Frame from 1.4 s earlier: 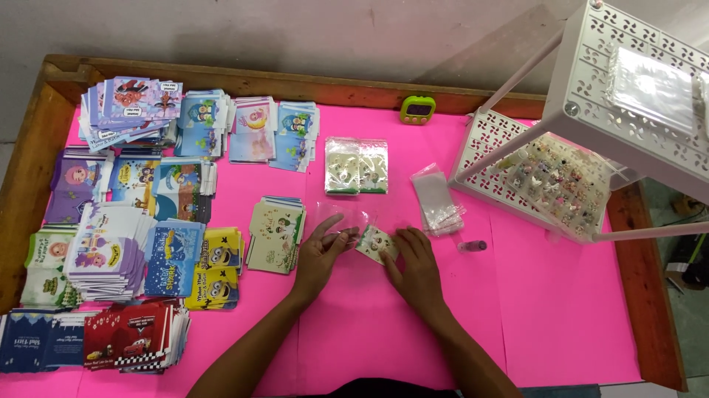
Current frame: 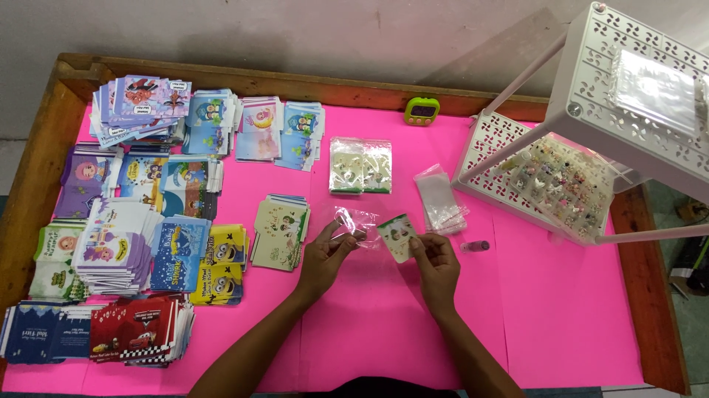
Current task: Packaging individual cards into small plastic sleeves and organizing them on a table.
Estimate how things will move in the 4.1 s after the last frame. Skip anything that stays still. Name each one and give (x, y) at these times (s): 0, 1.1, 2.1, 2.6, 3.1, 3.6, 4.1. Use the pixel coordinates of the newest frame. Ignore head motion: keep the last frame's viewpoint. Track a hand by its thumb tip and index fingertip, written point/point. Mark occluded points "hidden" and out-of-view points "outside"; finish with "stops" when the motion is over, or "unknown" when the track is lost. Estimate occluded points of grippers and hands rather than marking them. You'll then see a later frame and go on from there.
cream cartoon card with green edge: (400, 238) (381, 249) (374, 239) (378, 238) (375, 238) (383, 237) (381, 237)
small clear plastic sleeve: (351, 224) (352, 226) (362, 232) (372, 234) (374, 236) (384, 237) (383, 237)
left hand: (353, 239)/(347, 218) (363, 250)/(358, 220) (363, 250)/(355, 220) (358, 243)/(356, 227) (365, 248)/(360, 234) (358, 242)/(357, 234) (358, 244)/(359, 238)
right hand: (413, 242)/(419, 237) (392, 250)/(396, 239) (389, 254)/(400, 240) (395, 251)/(410, 239) (397, 252)/(409, 237) (398, 249)/(417, 233) (394, 252)/(415, 233)

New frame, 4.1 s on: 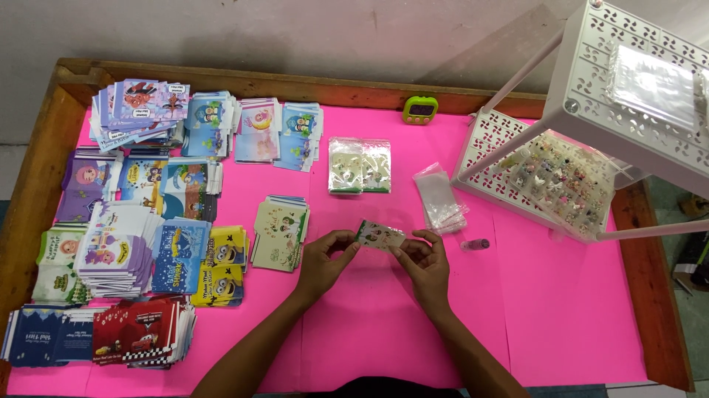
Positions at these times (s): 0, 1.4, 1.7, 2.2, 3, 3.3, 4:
cream cartoon card with green edge: (380, 237) (366, 236) (385, 245) (386, 247) (382, 238) (361, 271) (357, 264)
small clear plastic sleeve: (382, 237) (372, 233) (389, 242) (388, 242) (383, 233) (358, 267) (355, 262)
left hand: (357, 244)/(358, 238) (366, 255)/(359, 243) (370, 256)/(366, 239) (368, 258)/(369, 254) (365, 252)/(367, 246) (368, 255)/(362, 236) (357, 242)/(355, 240)
right hand: (393, 252)/(415, 232) (389, 253)/(398, 239) (392, 256)/(395, 259) (391, 249)/(395, 251) (396, 253)/(396, 255) (378, 275)/(378, 273) (382, 267)/(381, 268)

